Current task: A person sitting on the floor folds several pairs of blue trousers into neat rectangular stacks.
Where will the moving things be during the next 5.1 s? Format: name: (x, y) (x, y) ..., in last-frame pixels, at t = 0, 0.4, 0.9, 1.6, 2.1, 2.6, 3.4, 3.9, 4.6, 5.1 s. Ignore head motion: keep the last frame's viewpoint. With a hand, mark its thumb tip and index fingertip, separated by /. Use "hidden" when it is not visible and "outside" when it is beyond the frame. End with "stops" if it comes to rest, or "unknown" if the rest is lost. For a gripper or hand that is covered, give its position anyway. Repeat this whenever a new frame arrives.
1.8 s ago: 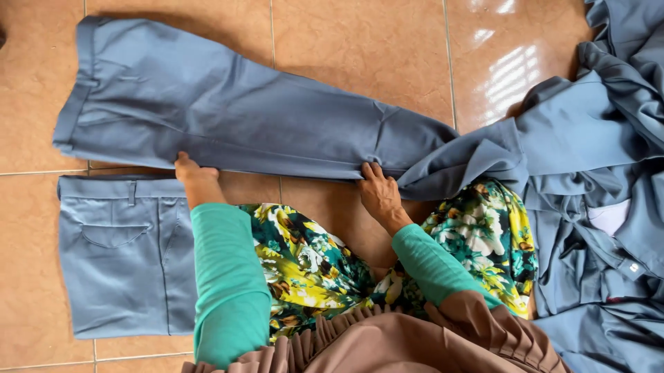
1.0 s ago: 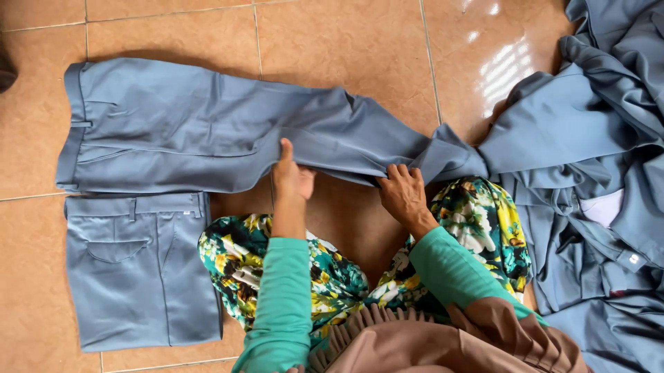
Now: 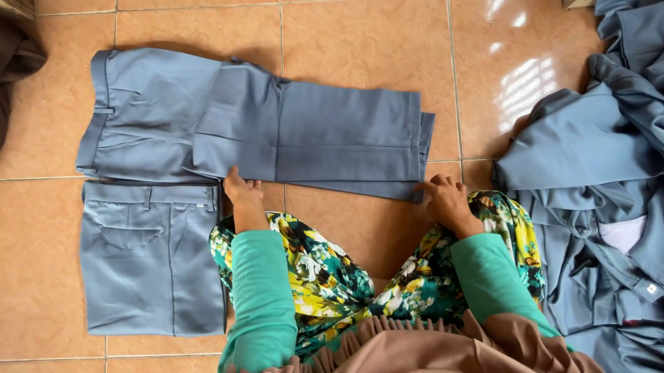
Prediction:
blue trousers: (254, 124) (252, 128) (256, 131) (258, 129) (297, 138) (339, 133) (291, 129) (290, 124) (290, 124) (289, 139)
left hand: (235, 163)/(229, 173) (300, 172)/(293, 159) (301, 186)/(296, 165) (300, 185)/(296, 166) (366, 164)/(358, 153) (449, 167)/(447, 158) (310, 155)/(294, 140) (335, 142)/(328, 124) (331, 122)/(325, 103) (322, 174)/(312, 153)
right hand: (434, 200)/(417, 185) (412, 153)/(422, 145) (423, 162)/(431, 164) (411, 163)/(429, 163) (497, 143)/(504, 125) (501, 109)/(508, 82) (389, 142)/(391, 131) (418, 139)/(430, 122) (410, 119)/(423, 99) (426, 175)/(446, 159)

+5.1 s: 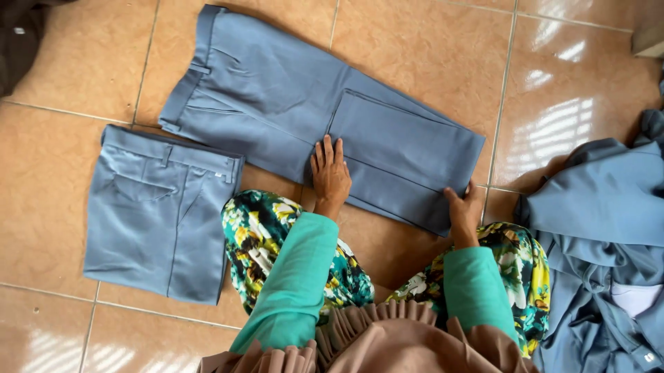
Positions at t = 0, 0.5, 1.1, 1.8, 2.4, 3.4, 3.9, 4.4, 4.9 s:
blue trousers: (320, 119) (351, 130) (369, 163) (412, 151) (410, 150) (403, 154) stops
left hand: (343, 162)/(339, 139) (367, 180)/(364, 162) (383, 218)/(396, 220) (348, 172)/(339, 164) (350, 166)/(344, 145) (352, 177)/(346, 156) (353, 174)/(346, 156) (354, 174)/(347, 156) (351, 178)/(346, 157)
right hand: (447, 187)/(471, 175) (497, 197)/(505, 191) (381, 148)/(384, 131) (427, 195)/(426, 166) (412, 193)/(416, 168) (438, 141)/(449, 123) (433, 109)/(436, 97) (479, 82)/(484, 102) (451, 162)/(462, 145)

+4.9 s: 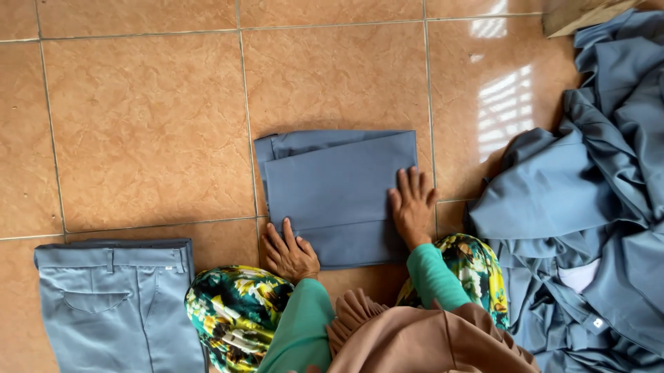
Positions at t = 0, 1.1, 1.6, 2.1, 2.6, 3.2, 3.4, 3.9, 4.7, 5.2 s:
blue trousers: (338, 199) (344, 207) (286, 243) (344, 181) (335, 172) (341, 164) (343, 163) (342, 167) (317, 212) (194, 274)
left hand: (296, 239)/(286, 220) (312, 249)/(283, 243) (323, 257)/(290, 225) (338, 241)/(339, 246) (293, 228)/(278, 230) (331, 251)/(326, 250) (341, 252)/(334, 252) (352, 254)/(347, 259) (306, 300)/(303, 292) (119, 366)/(117, 363)
right hand: (390, 193)/(397, 173) (371, 278)/(377, 232) (340, 284)/(346, 255) (368, 242)/(373, 235) (381, 215)/(383, 206) (419, 154)/(422, 155) (406, 172)/(409, 174) (355, 257)/(363, 247) (403, 196)/(408, 201) (241, 203)/(249, 178)

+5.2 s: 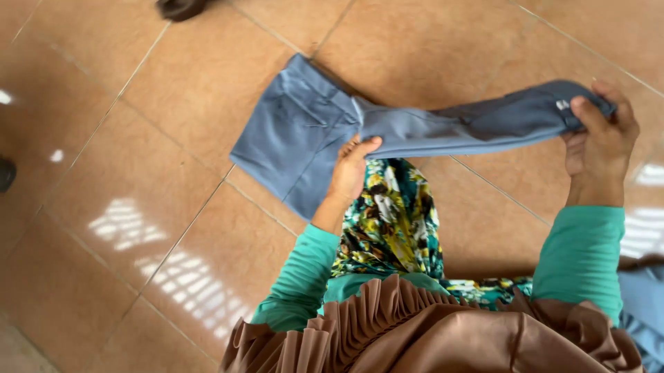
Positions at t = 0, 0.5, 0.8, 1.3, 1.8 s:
blue trousers: (477, 124) (296, 135) (299, 137) (308, 136) (295, 135)
left hand: (376, 144)/(373, 142) (289, 210)/(290, 211) (297, 214)/(300, 221) (314, 217)/(312, 230) (308, 215)/(309, 225)
right hand: (572, 99)/(593, 88) (361, 113)/(369, 97) (364, 121)/(371, 105) (379, 124)/(385, 113) (360, 113)/(364, 100)

